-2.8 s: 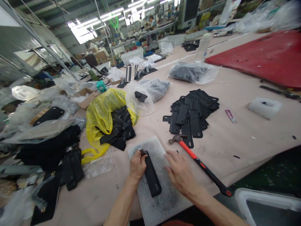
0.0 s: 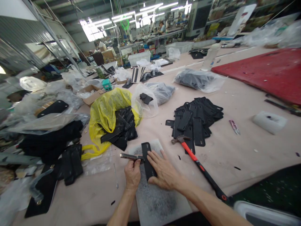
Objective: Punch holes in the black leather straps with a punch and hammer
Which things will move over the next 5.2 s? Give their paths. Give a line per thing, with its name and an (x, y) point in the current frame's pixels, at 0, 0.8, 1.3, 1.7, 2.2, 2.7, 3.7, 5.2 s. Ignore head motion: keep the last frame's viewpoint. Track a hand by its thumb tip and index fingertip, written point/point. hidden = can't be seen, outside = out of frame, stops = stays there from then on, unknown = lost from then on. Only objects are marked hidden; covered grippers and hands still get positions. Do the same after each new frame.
red and black claw hammer: (197, 163) (197, 163) (197, 163) (197, 163) (197, 163) (194, 169) (194, 141) (193, 168)
metal hole punch: (131, 157) (136, 160) (139, 161) (138, 160) (145, 161) (148, 158) (147, 158) (133, 159)
black leather strap: (149, 161) (146, 154) stops
left hand: (139, 159)/(140, 157) (143, 162)/(145, 160) (145, 164)/(148, 160) (145, 163)/(147, 160) (147, 164)/(150, 160) (147, 165)/(149, 164) (147, 165)/(149, 166) (139, 163)/(141, 160)
right hand: (149, 183)/(146, 157) (153, 172)/(148, 152) (152, 169)/(149, 151) (152, 169)/(150, 151) (163, 160)/(160, 148) (186, 164)/(187, 166) (183, 164)/(185, 170) (151, 156)/(150, 145)

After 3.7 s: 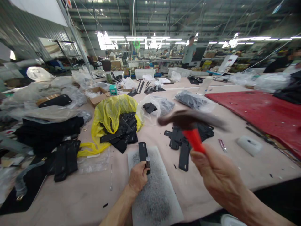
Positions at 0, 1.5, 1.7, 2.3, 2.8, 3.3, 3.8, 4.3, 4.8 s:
red and black claw hammer: (197, 143) (192, 174) stops
metal hole punch: (148, 161) (134, 160) (135, 162) (133, 164) (134, 163) (133, 162) (134, 162) (134, 162) (136, 163)
black leather strap: (143, 156) (144, 158) (144, 160) (176, 142) (171, 134) (171, 135) (189, 147) (189, 147) (188, 139)
left hand: (146, 168)/(149, 169) (140, 165)/(142, 163) (139, 166)/(142, 164) (139, 166)/(140, 164) (139, 166)/(140, 163) (139, 165)/(139, 162) (140, 165)/(140, 163) stops
right hand: (189, 158)/(188, 165) (152, 160)/(151, 150) (145, 151)/(147, 142) (177, 129)/(177, 129) (173, 117)/(175, 118) (177, 118)/(179, 118) (205, 123)/(205, 127) (207, 124)/(206, 128) (187, 121)/(182, 122)

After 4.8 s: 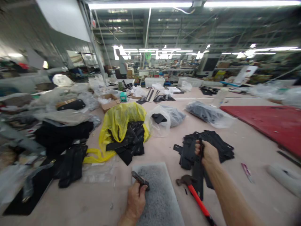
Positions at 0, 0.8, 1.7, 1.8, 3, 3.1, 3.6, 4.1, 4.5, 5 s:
metal hole punch: (140, 180) (142, 181) (138, 178) (138, 178) (146, 173) (147, 174) (146, 173) (149, 175) (147, 174) (146, 175)
black leather strap: (118, 146) (115, 146) (157, 206) (157, 206) (153, 208) stops
left hand: (143, 184)/(145, 181) (143, 187)/(144, 180) (144, 184)/(146, 181) (144, 183)/(146, 181) (151, 177)/(153, 176) stops
right hand: (200, 138)/(194, 138) (122, 145)/(121, 143) (164, 216)/(162, 198) (164, 214)/(163, 196) (156, 219)/(155, 189) (156, 219)/(156, 188) (157, 218)/(157, 188) (156, 218)/(157, 188) (156, 217)/(157, 189) (157, 215)/(159, 188)

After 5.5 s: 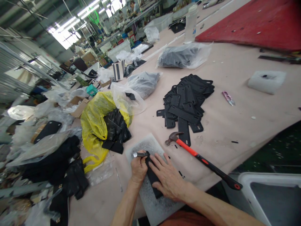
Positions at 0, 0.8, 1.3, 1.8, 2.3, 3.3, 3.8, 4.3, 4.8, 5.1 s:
red and black claw hammer: (199, 157) (195, 161) (159, 157) (176, 112) (178, 137) (181, 138) stops
metal hole punch: (141, 154) (142, 153) (143, 155) (142, 154) (141, 154) (126, 162) (127, 165) (128, 164) (130, 165) (132, 164)
black leather strap: (152, 176) (152, 176) (152, 176) (152, 176) (152, 176) (150, 174) (141, 155) (138, 150) stops
left hand: (143, 156)/(146, 153) (143, 158)/(145, 156) (143, 158)/(145, 158) (142, 158)/(145, 158) (142, 158)/(145, 157) (134, 163)/(137, 160) (134, 166)/(136, 162) (135, 164)/(137, 160) (138, 163)/(139, 159) (138, 163)/(140, 158)
right hand: (153, 184)/(148, 164) (186, 159)/(188, 165) (149, 169)/(159, 174) (150, 157)/(158, 161) (170, 138)/(172, 143) (154, 202)/(144, 176) (151, 171)/(143, 158) (146, 165)/(141, 155) stops

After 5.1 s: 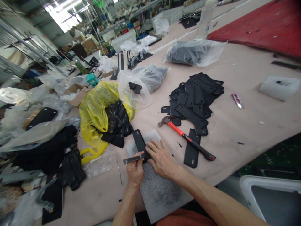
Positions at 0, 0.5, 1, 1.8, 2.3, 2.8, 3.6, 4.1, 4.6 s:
red and black claw hammer: (185, 136) (185, 136) (185, 136) (174, 141) (166, 133) (149, 167) (170, 143) stops
metal hole punch: (134, 159) (135, 160) (139, 155) (141, 151) (143, 154) (143, 152) (139, 156) (128, 160) (130, 161)
left hand: (141, 158)/(143, 154) (141, 158)/(144, 153) (142, 157)/(145, 153) (142, 158)/(144, 156) (142, 158)/(145, 156) (143, 158)/(145, 155) (141, 158)/(144, 154) (134, 160)/(137, 157) (135, 162)/(138, 157)
right hand: (150, 160)/(145, 149) (151, 159)/(145, 148) (166, 151)/(162, 141) (166, 135)/(169, 142) (162, 161)/(172, 166) (160, 169)/(175, 170) (147, 161)/(142, 151) (151, 154)/(145, 144) (138, 137)/(137, 132)

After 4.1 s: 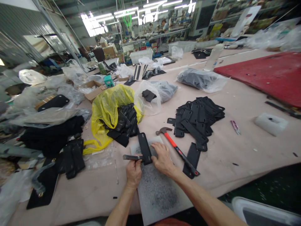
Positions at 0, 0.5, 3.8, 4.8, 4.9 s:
black leather strap: (191, 160) (191, 160) (194, 131) hidden hidden
black leather strap: (118, 137) (118, 137) (118, 137) (122, 139) (127, 138)
right hand: (155, 156)/(151, 146) (145, 139)/(144, 134) (190, 124)/(189, 119) (125, 138)/(127, 137) (128, 137)/(132, 137)

